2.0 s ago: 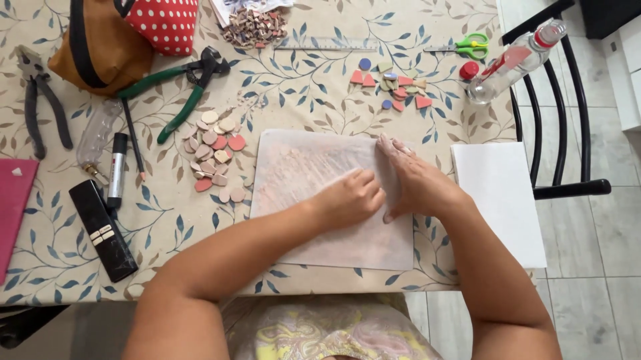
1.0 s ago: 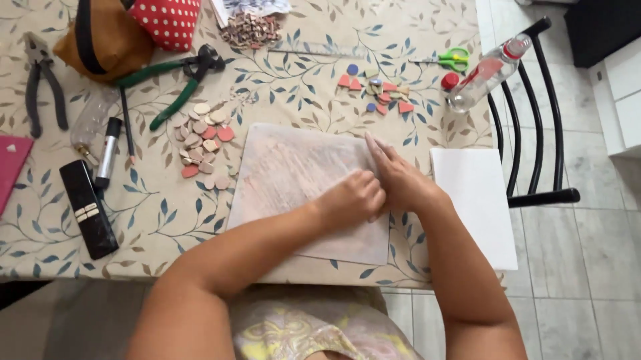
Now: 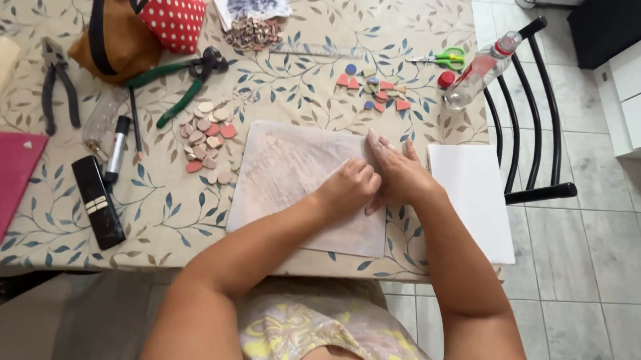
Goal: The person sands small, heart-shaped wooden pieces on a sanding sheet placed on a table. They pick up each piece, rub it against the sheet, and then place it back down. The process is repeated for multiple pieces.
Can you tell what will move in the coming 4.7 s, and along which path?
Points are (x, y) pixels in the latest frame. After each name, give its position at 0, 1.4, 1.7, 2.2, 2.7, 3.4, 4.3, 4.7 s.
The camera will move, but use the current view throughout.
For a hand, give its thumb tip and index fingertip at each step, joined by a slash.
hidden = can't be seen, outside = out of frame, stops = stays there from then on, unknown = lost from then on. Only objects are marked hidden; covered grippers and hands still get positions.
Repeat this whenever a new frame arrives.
small blue wooden piece: hidden hidden (301, 132) hidden hidden hidden hidden (361, 162)
left hand: (370, 185)/(368, 187) (307, 143)/(305, 149) (303, 146)/(299, 149) (314, 151)/(311, 154) (327, 153)/(322, 158) (270, 137)/(271, 140) (307, 133)/(310, 128) (359, 164)/(362, 165)

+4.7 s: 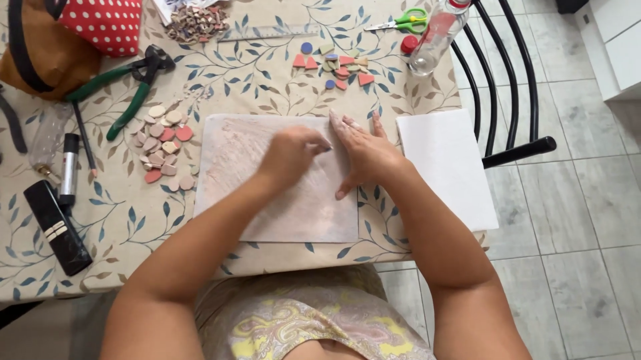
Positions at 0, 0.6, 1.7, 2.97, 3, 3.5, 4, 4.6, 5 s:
small blue wooden piece: (327, 148) hidden hidden (297, 160) (296, 160) (294, 161) (289, 159) hidden hidden
left hand: (325, 150)/(327, 151) (240, 129)/(236, 133) (240, 136)/(240, 144) (290, 168)/(277, 130) (290, 167)/(275, 130) (286, 166)/(275, 135) (287, 165)/(290, 150) (330, 182)/(323, 185) (269, 139)/(265, 147)
right hand: (328, 201)/(334, 120) (330, 203)/(333, 117) (330, 205)/(332, 120) (304, 162)/(307, 157) (304, 161)/(307, 157) (306, 162)/(309, 144) (305, 158)/(309, 130) (341, 205)/(324, 132) (338, 207)/(324, 132)

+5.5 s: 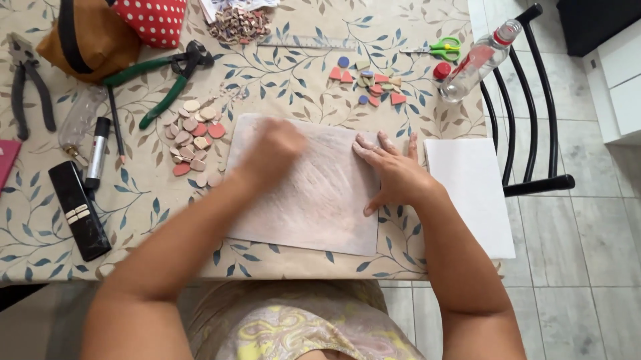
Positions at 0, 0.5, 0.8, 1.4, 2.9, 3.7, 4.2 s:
small blue wooden piece: hidden (286, 139) (312, 170) (329, 176) hidden hidden (319, 170)
left hand: (298, 145)/(294, 155) (283, 143)/(284, 136) (311, 166)/(313, 152) (321, 174)/(322, 155) (357, 217)/(350, 224) (272, 138)/(270, 145) (311, 170)/(310, 150)
right hand: (363, 220)/(356, 146) (358, 220)/(356, 145) (334, 181)/(329, 157) (335, 171)/(335, 176) (363, 153)/(361, 140) (360, 157)/(359, 143) (326, 174)/(321, 157)

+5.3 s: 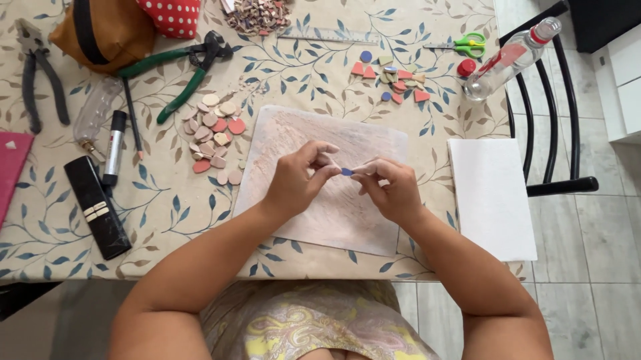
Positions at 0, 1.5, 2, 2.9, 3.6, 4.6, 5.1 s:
small blue wooden piece: (347, 172) (405, 82) stops
small pinkish wooden piece: hidden (188, 111) (168, 104) hidden hidden hidden hidden
left hand: (339, 168)/(336, 150) (192, 111)/(191, 108) (174, 107)/(167, 108) (380, 235)/(373, 234) (380, 244)/(371, 242) (364, 233)/(360, 232) (348, 203)/(341, 209)
right hand: (355, 173)/(355, 172) (385, 121)/(387, 106) (377, 208)/(379, 134) (388, 229)/(384, 143) stops

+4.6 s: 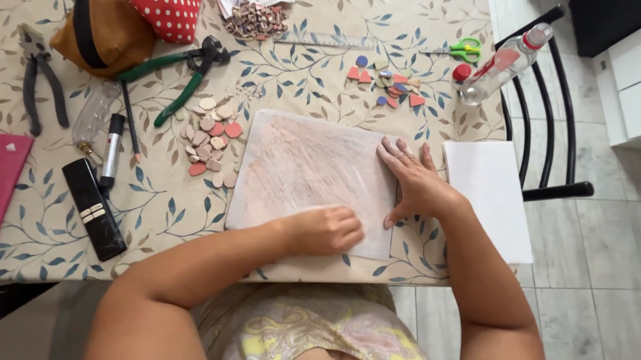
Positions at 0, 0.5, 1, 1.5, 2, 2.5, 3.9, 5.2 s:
small pinkish wooden piece: hidden hidden hidden hidden (364, 231) hidden hidden (334, 168)
left hand: (359, 238)/(355, 237) (343, 208)/(337, 214) (339, 197)/(330, 205) (370, 233)/(359, 236) (365, 235)/(355, 236) (344, 200)/(328, 201) (277, 133)/(272, 140) (337, 174)/(334, 160)

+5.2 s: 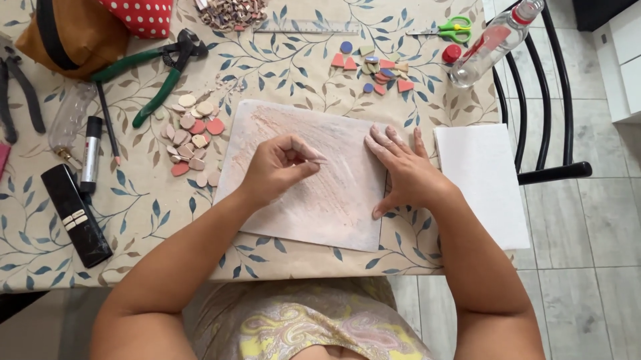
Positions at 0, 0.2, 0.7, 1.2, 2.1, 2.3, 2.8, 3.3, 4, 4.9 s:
small pinkish wooden piece: (319, 162) (327, 174) (360, 232) hidden hidden hidden hidden hidden hidden hidden
left hand: (322, 169)/(318, 154) (330, 177)/(323, 170) (363, 226)/(354, 227) (373, 245)/(364, 245) (313, 165)/(308, 174) (306, 154)/(302, 164) (300, 160)/(298, 167) (301, 147)/(293, 160) (340, 204)/(324, 211) (370, 223)/(357, 230)

